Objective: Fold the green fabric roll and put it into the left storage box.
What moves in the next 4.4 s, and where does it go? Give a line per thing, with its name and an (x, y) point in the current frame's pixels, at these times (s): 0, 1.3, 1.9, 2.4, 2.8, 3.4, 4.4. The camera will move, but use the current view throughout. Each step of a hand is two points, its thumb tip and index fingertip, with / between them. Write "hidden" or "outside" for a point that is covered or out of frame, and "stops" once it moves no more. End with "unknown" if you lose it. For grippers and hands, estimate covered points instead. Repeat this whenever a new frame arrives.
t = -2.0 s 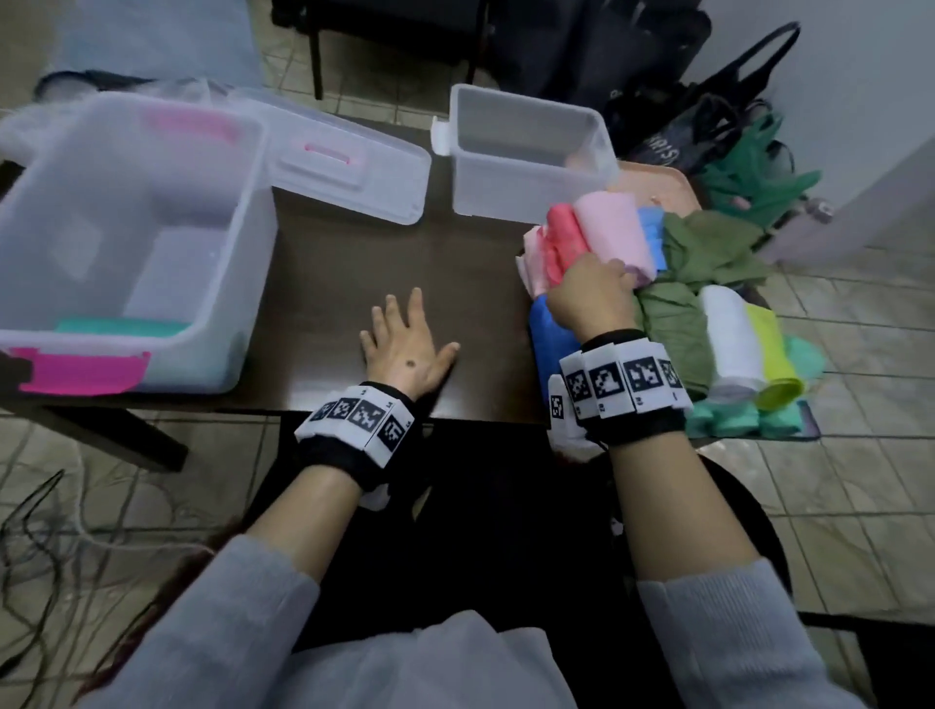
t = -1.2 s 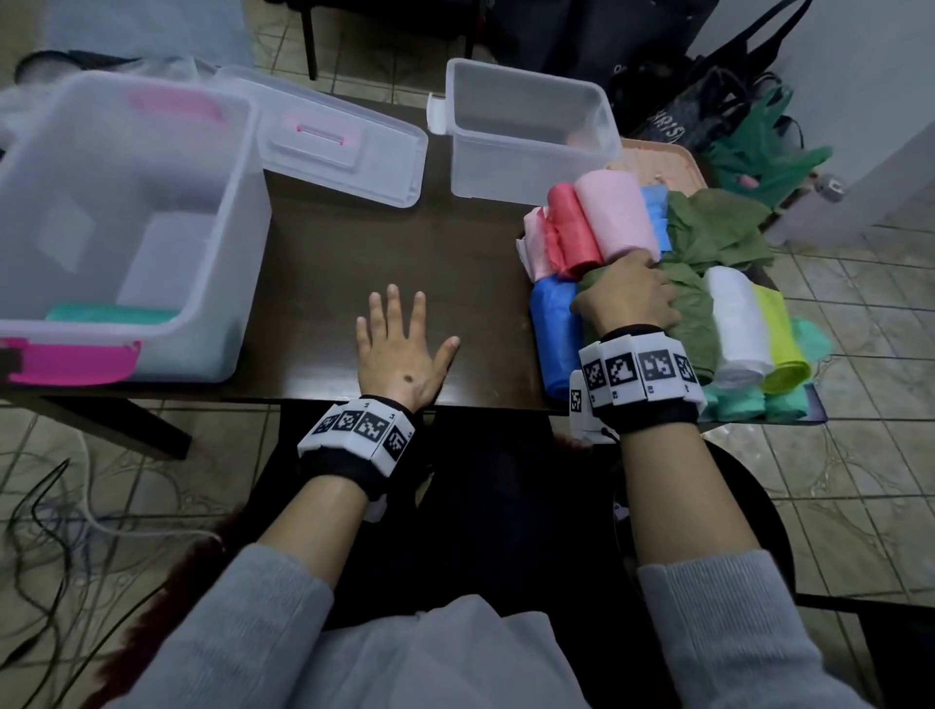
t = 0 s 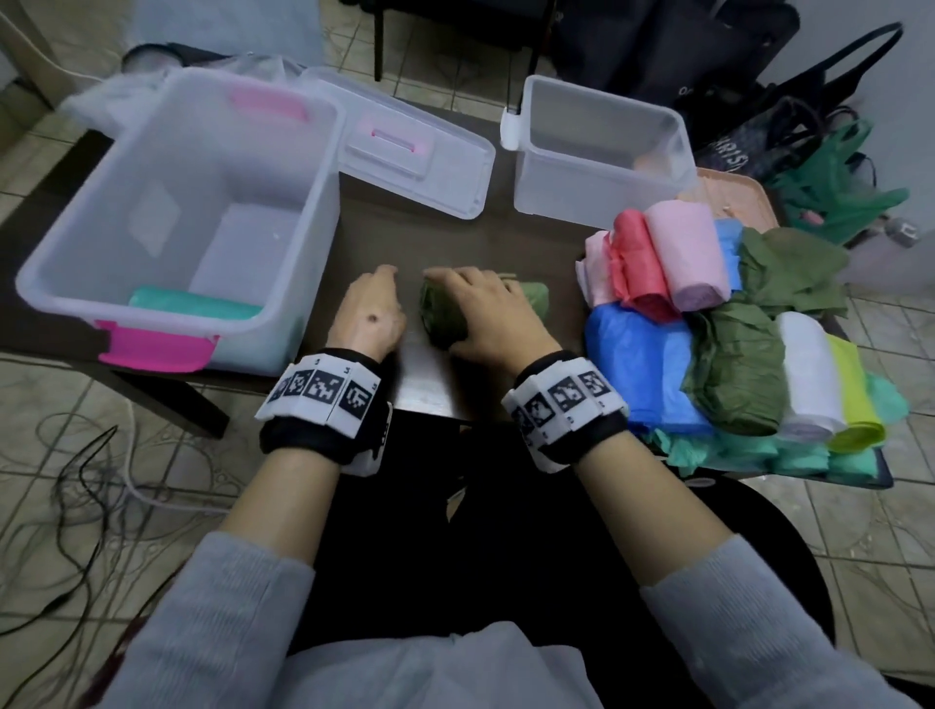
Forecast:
olive green fabric roll: (482, 307) (470, 316) (468, 303) (467, 324) (468, 326) (468, 331) (468, 307)
left hand: (386, 305)/(385, 266) (472, 253)/(482, 249) (465, 194)/(480, 183) (482, 309)/(488, 269) (489, 314)/(489, 266) (482, 320)/(491, 267) (458, 299)/(449, 309)
right hand: (456, 336)/(430, 269) (472, 376)/(454, 340) (470, 373)/(445, 344) (468, 381)/(454, 334) (464, 386)/(456, 348) (460, 396)/(466, 350) (462, 329)/(482, 332)

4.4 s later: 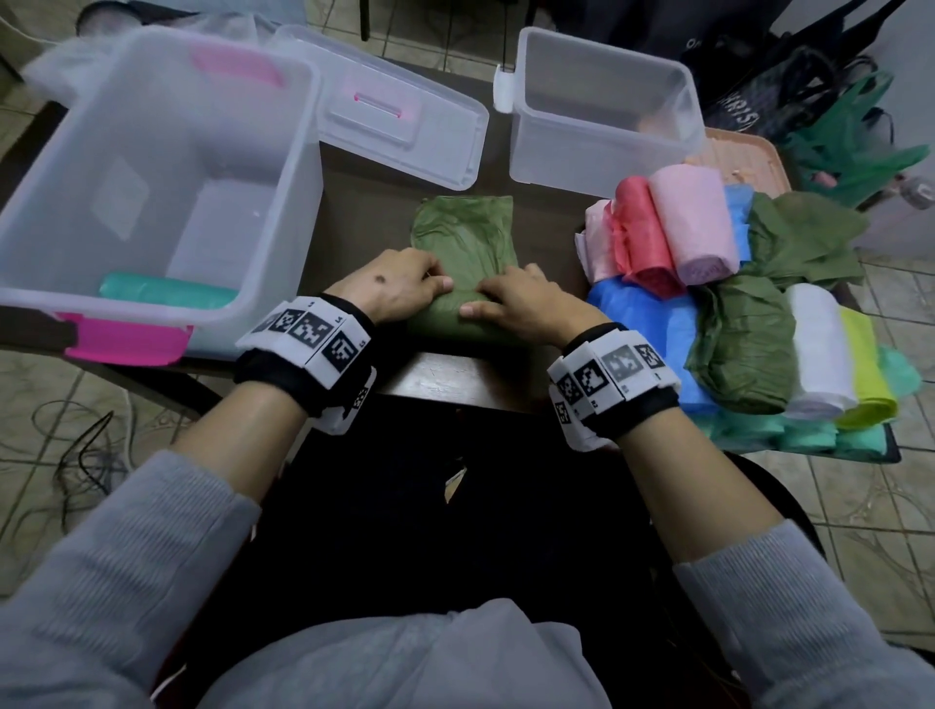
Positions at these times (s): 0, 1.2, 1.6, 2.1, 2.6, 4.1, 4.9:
olive green fabric roll: (462, 285) (466, 308) (464, 298) (459, 291) (460, 303) (401, 233) (142, 150)
large clear storage box with pink latches: (165, 194) (165, 194) (165, 194) (165, 194) (165, 194) (165, 194) (229, 178)
left hand: (450, 277)/(442, 288) (435, 353)/(452, 310) (446, 328)/(442, 292) (450, 287)/(435, 263) (448, 325)/(447, 283) (253, 69)/(229, 15) outside/(36, 274)
right hand: (455, 309)/(477, 312) (467, 359)/(466, 306) (474, 334)/(486, 288) (469, 334)/(470, 280) (465, 332)/(470, 290) (375, 229)/(397, 245) (146, 185)/(184, 121)

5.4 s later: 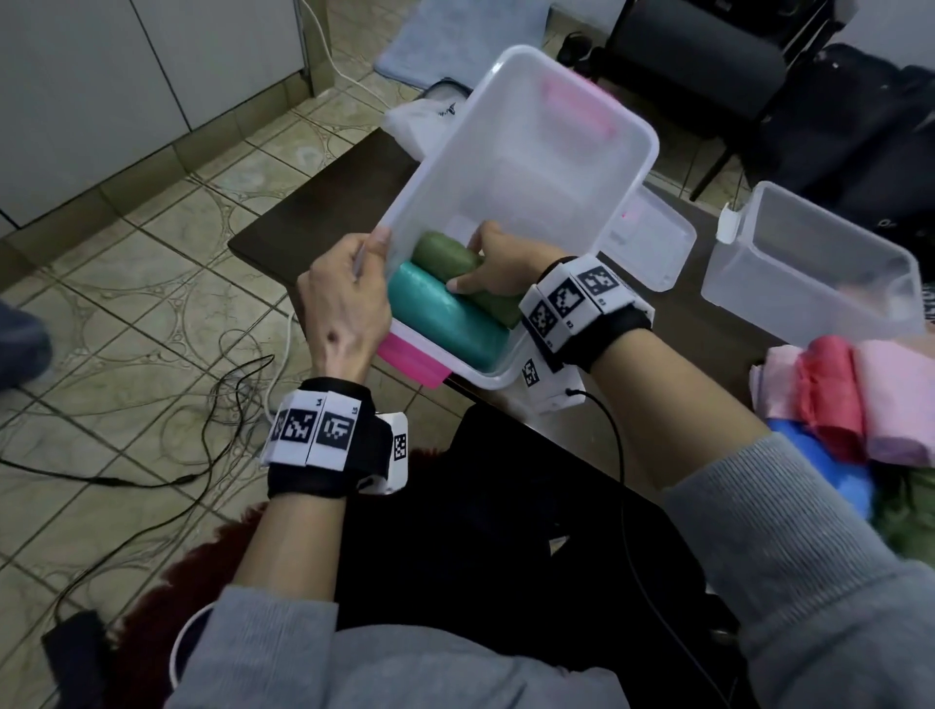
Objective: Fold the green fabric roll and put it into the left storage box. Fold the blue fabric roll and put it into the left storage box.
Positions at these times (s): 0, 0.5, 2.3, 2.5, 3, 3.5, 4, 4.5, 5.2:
bright blue fabric roll: (804, 446) (804, 446) (804, 446) (804, 446) (804, 446) (786, 459) (682, 379) (686, 386) (689, 366)
large clear storage box with pink latches: (504, 219) (509, 219) (485, 240) (485, 239) (471, 231) stops
left hand: (381, 216)/(387, 253) (387, 214)/(393, 248) (403, 194)/(398, 223) (410, 195)/(387, 187) (666, 298)/(665, 268) (635, 408)/(610, 357) (632, 409)/(610, 357) (631, 409)/(610, 355) (660, 400)/(664, 341)
right hand: (448, 283)/(480, 248) (462, 268)/(477, 264) (551, 245)/(541, 242) (552, 234)/(536, 240) (697, 324)/(693, 308) (755, 447)/(824, 459) (653, 384)/(696, 363) (715, 339)/(712, 356) (734, 352)/(682, 376)

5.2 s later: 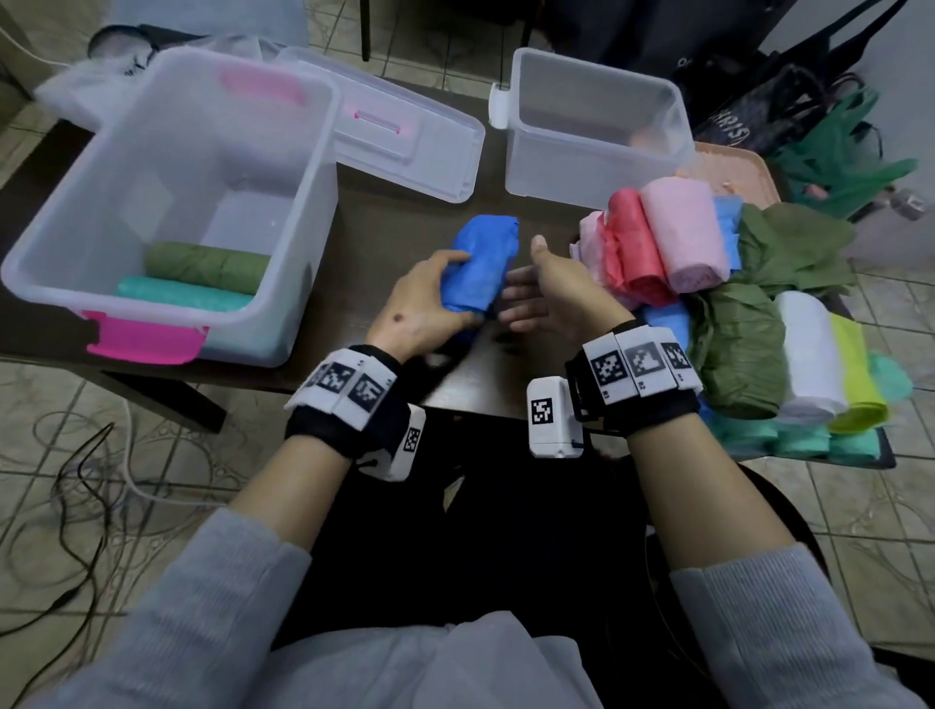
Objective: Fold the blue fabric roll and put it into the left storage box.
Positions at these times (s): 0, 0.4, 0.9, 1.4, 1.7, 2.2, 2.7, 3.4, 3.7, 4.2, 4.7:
bright blue fabric roll: (476, 273) (433, 265) (453, 271) (463, 278) (450, 310) (447, 312) (450, 318) (451, 311) (455, 307) (461, 307) (466, 293)
left hand: (479, 315)/(466, 254) (395, 226)/(383, 235) (450, 229)/(427, 218) (453, 208)/(436, 176) (486, 291)/(487, 253) (481, 297)/(489, 256) (487, 309)/(497, 264) (460, 301)/(452, 308) (448, 374)/(456, 320) (453, 338)/(453, 297) (459, 341)/(459, 287)
right hand: (530, 239)/(500, 282) (501, 286)/(461, 262) (491, 337)/(462, 305) (479, 360)/(460, 323) (475, 363)/(456, 330) (462, 361)/(449, 332) (460, 377)/(451, 342) (450, 393)/(448, 323) (449, 373)/(457, 311) (499, 331)/(489, 299) (491, 330)/(474, 284)

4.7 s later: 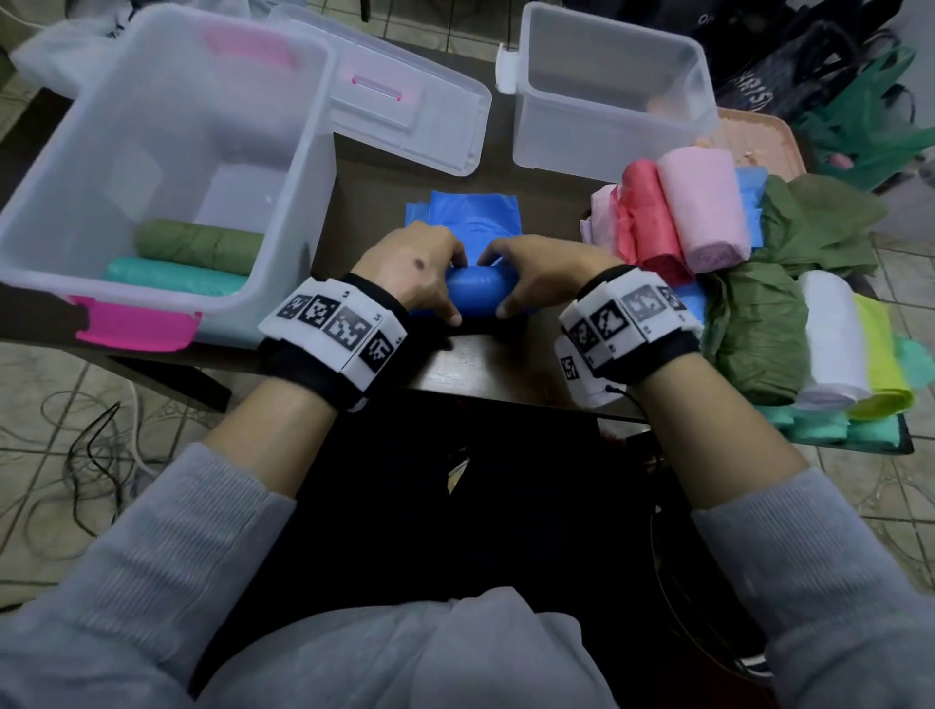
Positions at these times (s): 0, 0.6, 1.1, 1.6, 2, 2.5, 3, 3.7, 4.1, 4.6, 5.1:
bright blue fabric roll: (470, 272) (481, 298) (473, 289) (469, 284) (470, 287) (477, 296) (469, 294) (311, 126) (132, 45) (209, 174) (223, 186)
large clear storage box with pink latches: (175, 178) (175, 178) (175, 178) (175, 178) (175, 178) (175, 178) (175, 178) (175, 178) (173, 188) (158, 155) (156, 156)
left hand: (463, 324)/(463, 266) (481, 333)/(471, 303) (478, 301)/(472, 273) (469, 276)/(471, 261) (470, 260)/(468, 261) (470, 260)/(471, 262) (472, 258)/(464, 245) outside/(12, 211) (7, 197)/(59, 214) outside/(53, 241) (6, 229)/(52, 235)
right hand: (497, 312)/(479, 263) (506, 313)/(497, 304) (488, 328)/(490, 273) (486, 325)/(485, 263) (471, 316)/(490, 280) (447, 321)/(492, 290) (443, 314)/(486, 283) (262, 91)/(320, 137) (70, 45)/(165, 44) (183, 194)/(230, 130) (183, 161)/(229, 154)

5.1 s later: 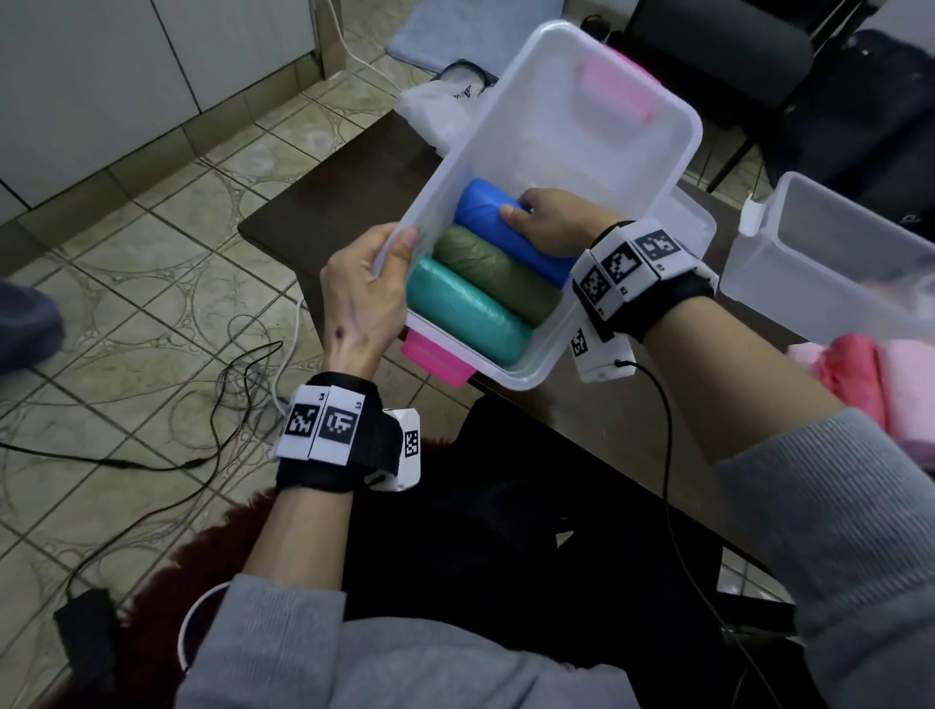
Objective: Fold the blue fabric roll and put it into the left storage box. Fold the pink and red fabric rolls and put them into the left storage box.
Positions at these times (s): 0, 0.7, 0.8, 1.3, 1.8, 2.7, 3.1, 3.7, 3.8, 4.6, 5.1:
large clear storage box with pink latches: (532, 209) (531, 214) (532, 218) (530, 238) (546, 242) stops
crumpled olive green fabric roll: outside outside outside outside outside outside outside (921, 497) (880, 471) (721, 413) (691, 380)
left hand: (412, 219)/(418, 229) (419, 213)/(421, 224) (420, 214)/(423, 225) (439, 195)/(431, 207) (492, 179)/(473, 140) (702, 427)/(679, 374) (699, 429)/(680, 376) (700, 428)/(681, 375) (700, 428)/(680, 376) (672, 380)/(668, 385) (663, 323)/(627, 306)
right hand: (502, 207)/(521, 209) (595, 186)/(584, 94) (620, 207)/(667, 139) (619, 217)/(600, 217) (651, 241)/(660, 240) (928, 510)/outside outside outside (886, 419)/outside (733, 384)/(721, 399) (707, 427)/(693, 373)

